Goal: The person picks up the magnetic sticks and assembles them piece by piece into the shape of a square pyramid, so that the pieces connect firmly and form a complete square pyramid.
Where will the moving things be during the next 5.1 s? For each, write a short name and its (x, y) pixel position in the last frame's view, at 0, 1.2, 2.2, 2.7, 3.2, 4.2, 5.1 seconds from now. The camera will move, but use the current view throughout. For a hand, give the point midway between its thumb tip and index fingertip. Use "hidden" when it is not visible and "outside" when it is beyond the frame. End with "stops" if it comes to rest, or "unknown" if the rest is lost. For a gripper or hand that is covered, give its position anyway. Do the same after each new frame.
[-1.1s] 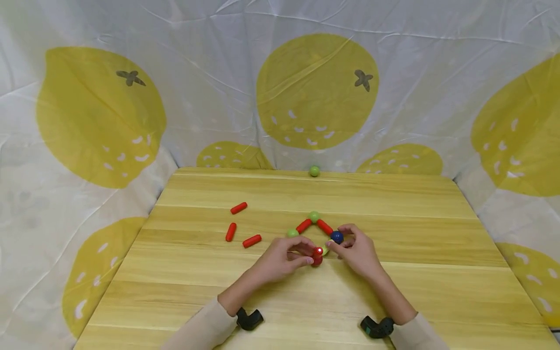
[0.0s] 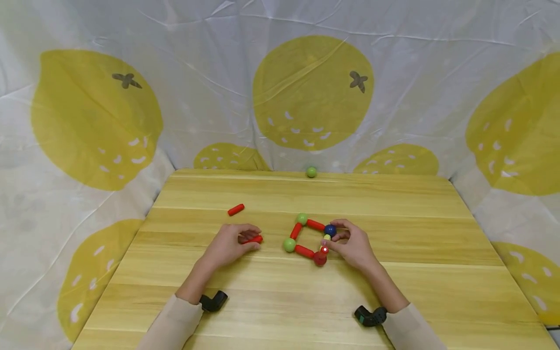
red magnetic stick: (254, 239) (291, 243) (300, 248) (310, 247) (319, 255) (327, 252) (328, 250)
red magnetic stick: (228, 233) (228, 233) (228, 233) (229, 232) (230, 231) (271, 231) (292, 248)
left hand: (255, 240) (286, 244) (292, 250) (245, 221) (231, 230) (266, 229) (288, 249)
right hand: (321, 234) (319, 230) (324, 247) (324, 238) (321, 235) stops

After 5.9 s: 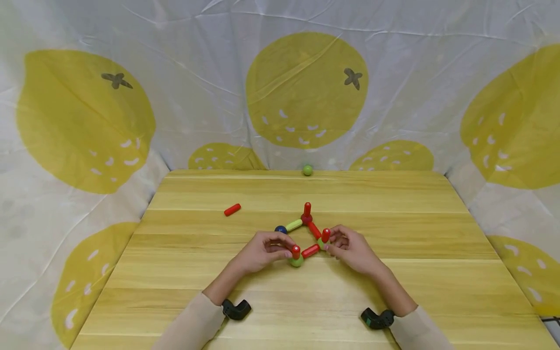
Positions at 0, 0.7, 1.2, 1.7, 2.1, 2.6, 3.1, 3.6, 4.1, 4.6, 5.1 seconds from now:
red magnetic stick: (326, 235) (328, 226) (324, 221) stops
red magnetic stick: (296, 252) (317, 256) (323, 253) (326, 255) (326, 253) (324, 253) (325, 252) (325, 252) (323, 248) (316, 243) (316, 246)
red magnetic stick: (232, 209) (232, 209) (232, 209) (234, 209) (254, 216) (280, 239) (290, 248) (290, 249) (294, 246) stops
left hand: (288, 252) (272, 228) (232, 203) (234, 208) (252, 219) (276, 241) (286, 251) (286, 251) (289, 248) (294, 244) (280, 217)
right hand: (320, 243) (319, 236) (317, 231) (318, 232) (318, 230) (316, 229) (316, 229) (323, 237) (316, 251) (310, 247) (321, 225)

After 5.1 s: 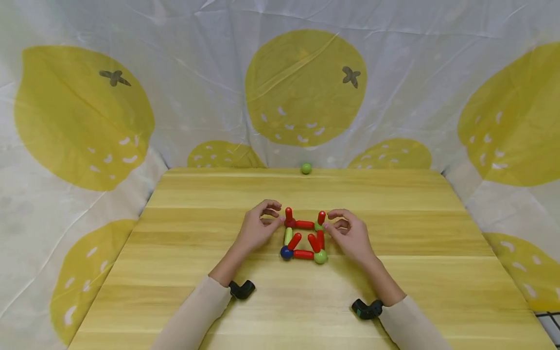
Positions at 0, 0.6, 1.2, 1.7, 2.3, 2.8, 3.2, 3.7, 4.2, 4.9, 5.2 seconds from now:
red magnetic stick: (321, 218) (317, 220) (312, 227) stops
green magnetic ball: (305, 168) (305, 168) (305, 168) (305, 168) (305, 168) (305, 168) (305, 170) (306, 172) (307, 174) (291, 183) (289, 192)
left hand: (279, 214) (287, 218) (292, 227) (293, 228) (283, 222) (294, 182) (303, 171) (302, 173) (305, 178) (294, 184) (290, 194)
right hand: (319, 222) (312, 225) (309, 227) (309, 231) (319, 235) (312, 256) stops

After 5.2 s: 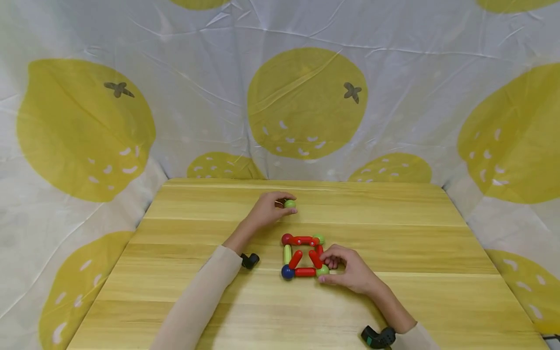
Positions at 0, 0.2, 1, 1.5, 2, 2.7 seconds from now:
green magnetic ball: (290, 204) (289, 212) (304, 246) stops
left hand: (291, 206) (290, 214) (302, 249) (304, 249) (294, 242) (297, 251)
right hand: (314, 271) (315, 267) (311, 266) (310, 261) (314, 244) (307, 252)

